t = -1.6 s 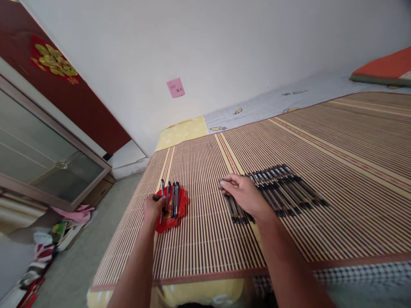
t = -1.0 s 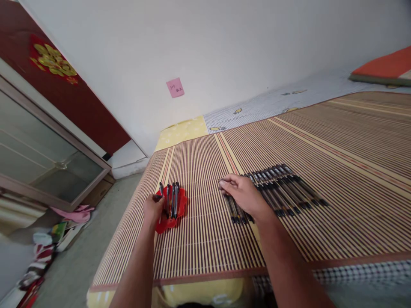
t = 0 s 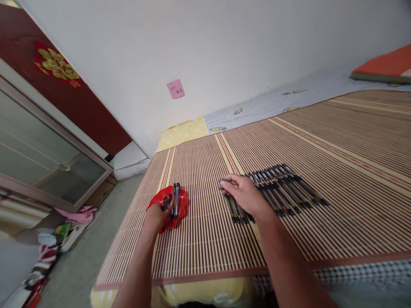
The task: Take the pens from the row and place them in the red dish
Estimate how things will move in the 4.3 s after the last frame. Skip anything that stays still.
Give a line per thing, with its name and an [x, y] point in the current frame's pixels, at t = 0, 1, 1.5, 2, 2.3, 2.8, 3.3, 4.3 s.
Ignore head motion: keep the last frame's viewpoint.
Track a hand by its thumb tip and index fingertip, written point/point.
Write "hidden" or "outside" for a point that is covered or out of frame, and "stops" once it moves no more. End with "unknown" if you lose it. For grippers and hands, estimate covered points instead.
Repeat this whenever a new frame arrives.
black gel pen: [231, 210] [231, 210] [231, 210] [231, 210] [231, 210] [230, 210] [226, 211] [208, 212]
left hand: [170, 208]/[166, 212] [173, 193]/[171, 193] [166, 191]/[164, 193] [188, 199]/[187, 212] [191, 202]/[191, 216] [195, 203]/[195, 217] unknown
right hand: [220, 183]/[220, 185] [220, 183]/[219, 184] [222, 180]/[221, 183] [262, 159]/[259, 163] [236, 179]/[232, 179] [234, 200]/[228, 201] [228, 203]/[225, 207] [226, 202]/[225, 204]

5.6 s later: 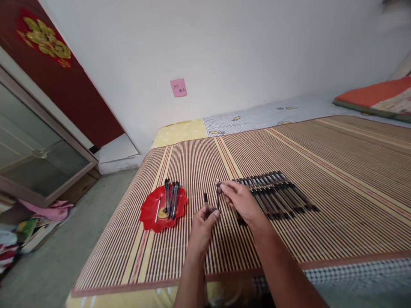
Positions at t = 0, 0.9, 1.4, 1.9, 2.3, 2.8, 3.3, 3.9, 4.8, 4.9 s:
black gel pen: [207, 208] [215, 210] [218, 210] [218, 210] [217, 211] [219, 216] stops
thin pen refill: [218, 197] [240, 180] [236, 181] [237, 181] [237, 183] [225, 195] hidden hidden hidden hidden
left hand: [220, 211]/[216, 211] [218, 206]/[224, 208] [223, 208]/[227, 210] [221, 209]/[226, 208] [222, 210]/[226, 207] [220, 209]/[227, 214] [217, 208]/[223, 214] stops
right hand: [220, 186]/[217, 189] [252, 167]/[250, 170] [250, 168]/[248, 169] [249, 168]/[246, 169] [246, 170]/[242, 170] [227, 185]/[222, 185] [223, 189]/[216, 187] [221, 189]/[219, 189] stops

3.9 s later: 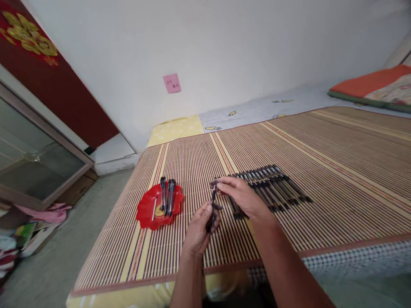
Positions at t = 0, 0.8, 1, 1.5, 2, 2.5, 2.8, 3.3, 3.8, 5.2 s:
black gel pen: [211, 210] [212, 210] [212, 210] [213, 210] [215, 211] [198, 206] [195, 206] [198, 207] [200, 206] [207, 202]
clear and black pen cap: [216, 182] [216, 182] [216, 182] [216, 182] [216, 182] [216, 182] [216, 182] [213, 195] [210, 202] [208, 187]
left hand: [213, 204]/[217, 210] [214, 205]/[217, 210] [214, 205]/[218, 209] [214, 205]/[218, 209] [219, 207]/[221, 210] [201, 200]/[200, 200] [198, 200]/[198, 201] [198, 200]/[201, 201] [202, 200]/[202, 202] [209, 204]/[205, 203]
right hand: [216, 185]/[213, 185] [216, 184]/[214, 186] [215, 186]/[215, 187] [215, 185]/[215, 188] [214, 187]/[215, 191] [228, 187]/[220, 181] [219, 193]/[214, 191] [214, 199]/[212, 195] [212, 202]/[211, 200] [207, 193]/[208, 194]

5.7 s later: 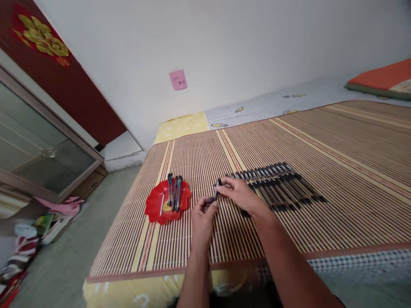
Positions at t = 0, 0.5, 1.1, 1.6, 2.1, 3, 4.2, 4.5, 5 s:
black gel pen: [215, 198] [160, 191] [163, 191] stops
black gel pen: [245, 206] [245, 206] [245, 206] [245, 206] [245, 206] [245, 206] [238, 201] [221, 205] [215, 203]
clear and black pen cap: [218, 184] [158, 179] [163, 178] [163, 175] [161, 178] stops
left hand: [217, 201]/[215, 200] [161, 191]/[160, 191] [164, 188]/[162, 190] [166, 184]/[163, 186] [165, 185]/[162, 186] [165, 187]/[164, 187] [205, 199]/[205, 201] [208, 200]/[208, 203] [217, 208]/[215, 206]
right hand: [215, 188]/[217, 189] [222, 179]/[221, 183] [221, 181]/[220, 182] [220, 181]/[220, 182] [221, 181]/[220, 182] [260, 158]/[258, 161] [237, 193]/[233, 196] [237, 186]/[232, 186] [237, 190]/[231, 190]

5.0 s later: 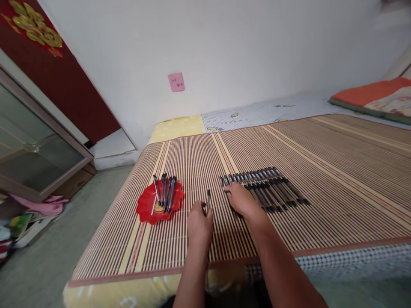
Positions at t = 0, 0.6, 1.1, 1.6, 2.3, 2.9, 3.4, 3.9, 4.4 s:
black gel pen: [208, 204] [204, 206] [196, 203] [199, 202] [191, 203] [195, 204] [202, 206] stops
thin pen refill: hidden hidden [221, 196] [211, 199] [202, 194] [208, 197] [216, 195] stops
left hand: [209, 209]/[207, 207] [205, 214]/[205, 212] [203, 205]/[199, 205] [213, 202]/[208, 204] [206, 202]/[201, 204] [210, 202]/[206, 204] [217, 205]/[212, 206] [217, 205]/[213, 206] [216, 208]/[214, 207]
right hand: [229, 192]/[223, 192] [227, 190]/[225, 192] [223, 200]/[224, 199] [210, 190]/[211, 194] [225, 192]/[221, 193] [220, 191]/[216, 190] [219, 180]/[218, 178] [218, 182]/[216, 180] [218, 185]/[214, 177]

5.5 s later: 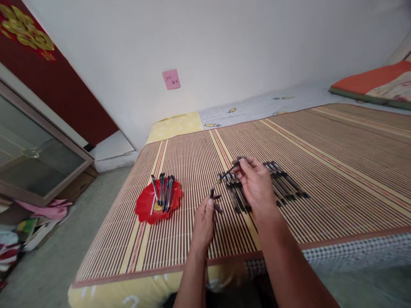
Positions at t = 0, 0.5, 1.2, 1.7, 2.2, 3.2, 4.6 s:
thin pen refill: [228, 171] [229, 171] [216, 187] hidden hidden hidden hidden
left hand: [213, 199]/[220, 197] [212, 199]/[219, 197] [215, 200]/[220, 208] [210, 200]/[215, 203] stops
right hand: [239, 159]/[240, 161] [239, 159]/[239, 160] [216, 177]/[216, 177] [211, 182]/[207, 182] [211, 178]/[210, 184] stops

